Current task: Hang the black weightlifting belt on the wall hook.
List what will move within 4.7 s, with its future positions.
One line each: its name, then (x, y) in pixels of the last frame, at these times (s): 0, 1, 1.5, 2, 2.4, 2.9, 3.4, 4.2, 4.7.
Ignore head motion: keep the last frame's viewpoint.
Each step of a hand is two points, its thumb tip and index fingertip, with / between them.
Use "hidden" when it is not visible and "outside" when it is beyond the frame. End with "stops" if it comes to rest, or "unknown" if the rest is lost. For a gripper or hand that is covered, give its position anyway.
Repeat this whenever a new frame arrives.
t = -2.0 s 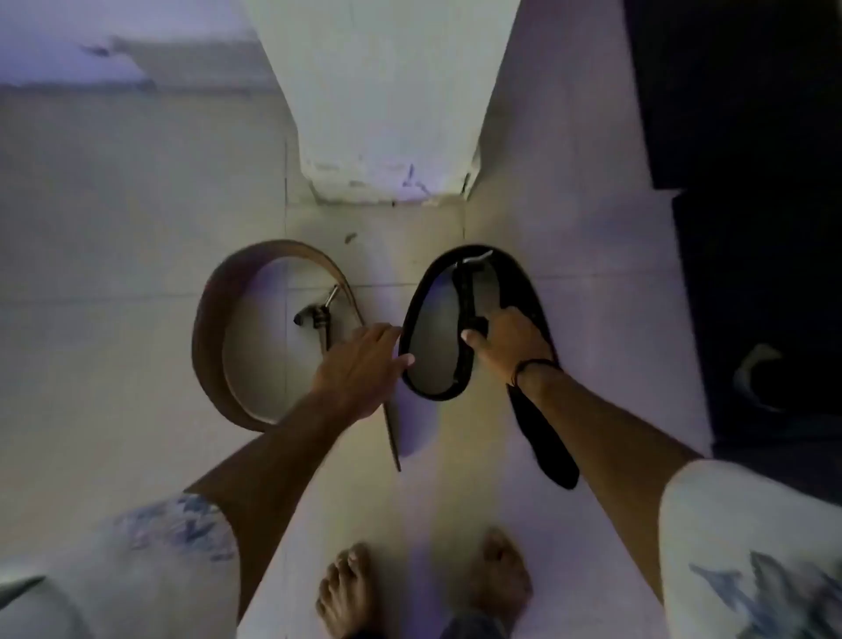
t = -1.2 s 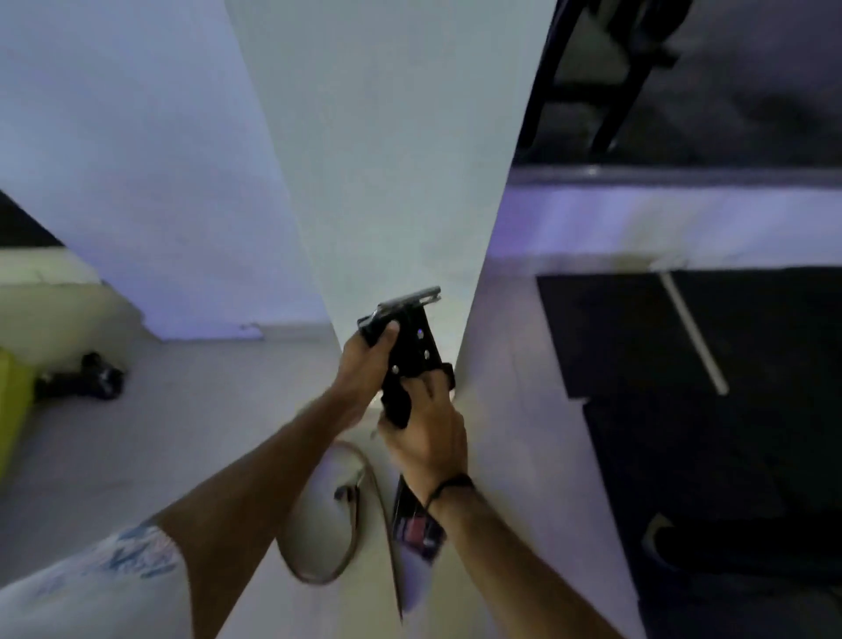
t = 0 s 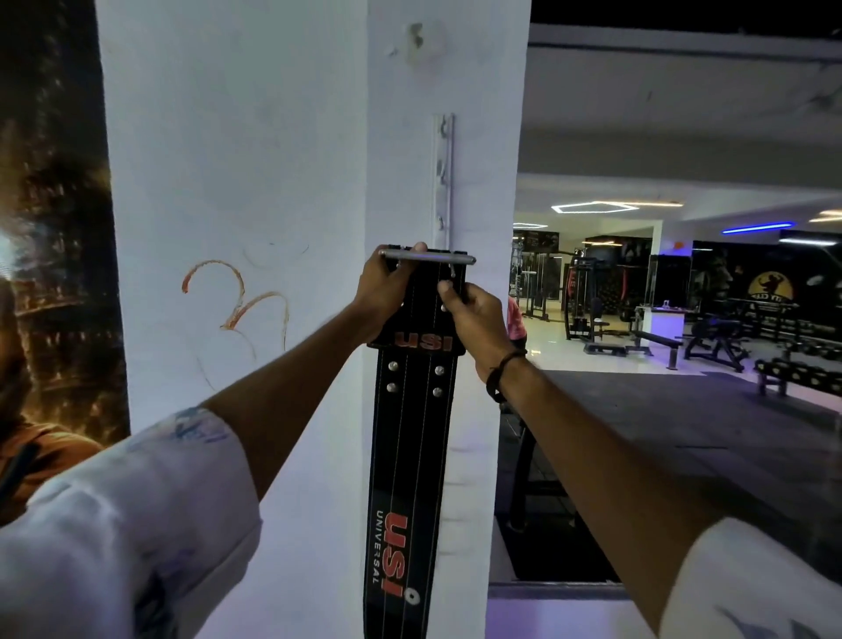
black USI weightlifting belt: (403, 487) (396, 460) (424, 470) (407, 471) (396, 465) (417, 449) (424, 452) (435, 457) (441, 464)
left hand: (425, 241)/(419, 261) (412, 201)/(413, 221) (425, 224)/(431, 247) (419, 235)/(424, 256) (417, 268)/(419, 269) (405, 371)/(413, 390) (424, 353)/(427, 378) (414, 412)/(418, 429) (417, 246)/(422, 223)
right hand: (438, 283)/(435, 300) (413, 461)/(431, 480) (441, 298)/(442, 289) (461, 308)/(447, 294) (436, 270)/(436, 266) (458, 242)/(457, 236) (473, 238)/(471, 235) (465, 241)/(463, 234) (478, 233)/(489, 235)

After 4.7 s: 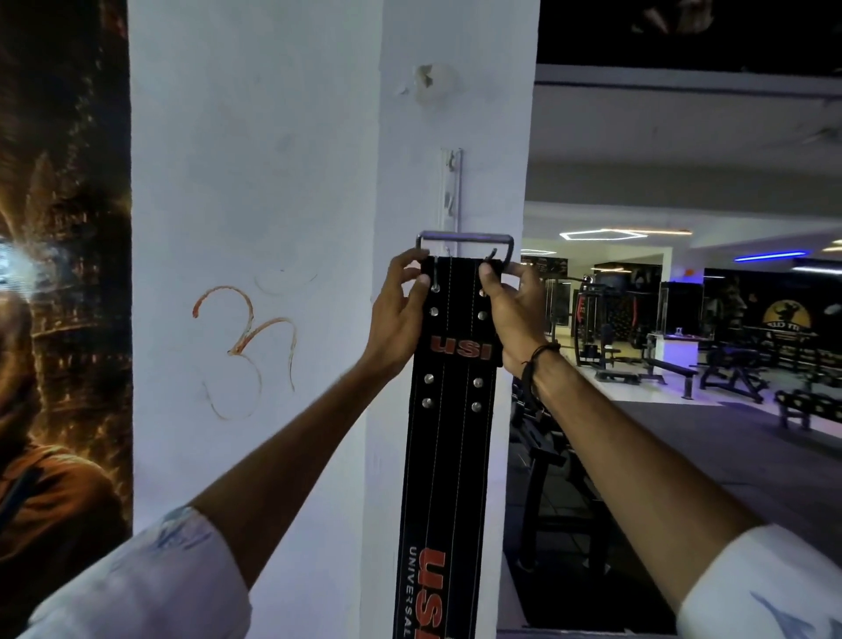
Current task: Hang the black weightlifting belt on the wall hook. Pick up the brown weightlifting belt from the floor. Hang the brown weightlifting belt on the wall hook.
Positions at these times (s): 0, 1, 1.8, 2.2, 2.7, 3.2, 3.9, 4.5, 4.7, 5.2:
black USI weightlifting belt: (443, 507) (434, 470) (446, 488) (440, 497) (432, 531) stops
left hand: (423, 278)/(428, 256) (426, 299)/(429, 296) (427, 305)/(425, 334) (426, 325)/(430, 317) (408, 428)/(403, 406) outside outside outside (371, 608)/(378, 586) (418, 401)/(422, 388)
right hand: (484, 266)/(495, 267) (474, 307)/(468, 292) (467, 309)/(465, 330) (470, 331)/(469, 318) (457, 429)/(456, 428) outside outside outside (401, 617)/(406, 618) (452, 405)/(451, 403)

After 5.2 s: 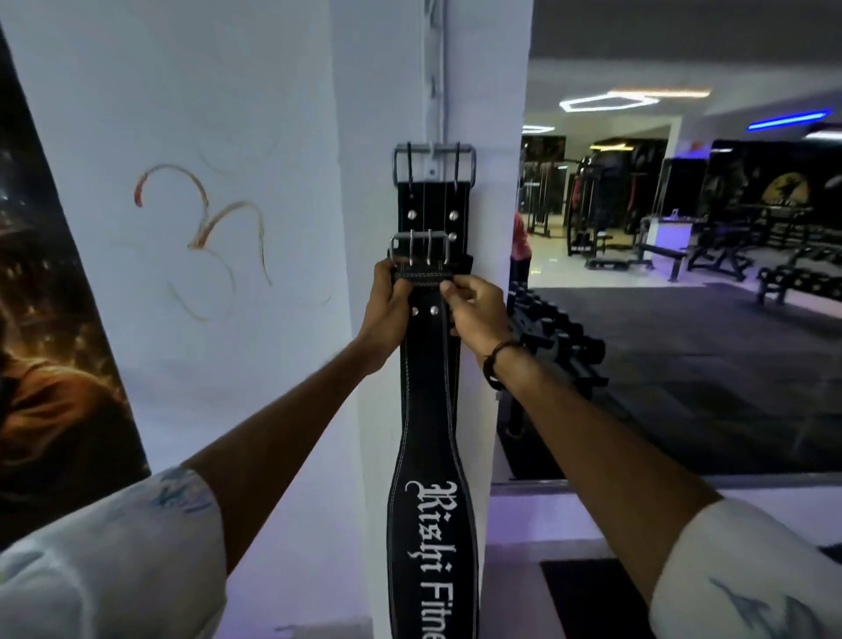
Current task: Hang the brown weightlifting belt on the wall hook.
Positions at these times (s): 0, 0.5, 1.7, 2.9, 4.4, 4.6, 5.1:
brown Rishi Fitness weightlifting belt: (432, 527) (445, 416) (434, 437) (443, 409) (419, 312) (424, 319) (417, 323)
left hand: (404, 279)/(408, 265) (424, 177)/(425, 160) (422, 180)/(413, 149) (426, 206)/(404, 173) (416, 119)/(418, 94) (421, 121)/(420, 99) (416, 129)/(418, 116)
right hand: (444, 281)/(443, 280) (450, 287)/(451, 296) (456, 196)/(451, 216) (464, 158)/(460, 190) (448, 116)/(434, 91) (442, 110)/(434, 99) (444, 91)/(445, 111)

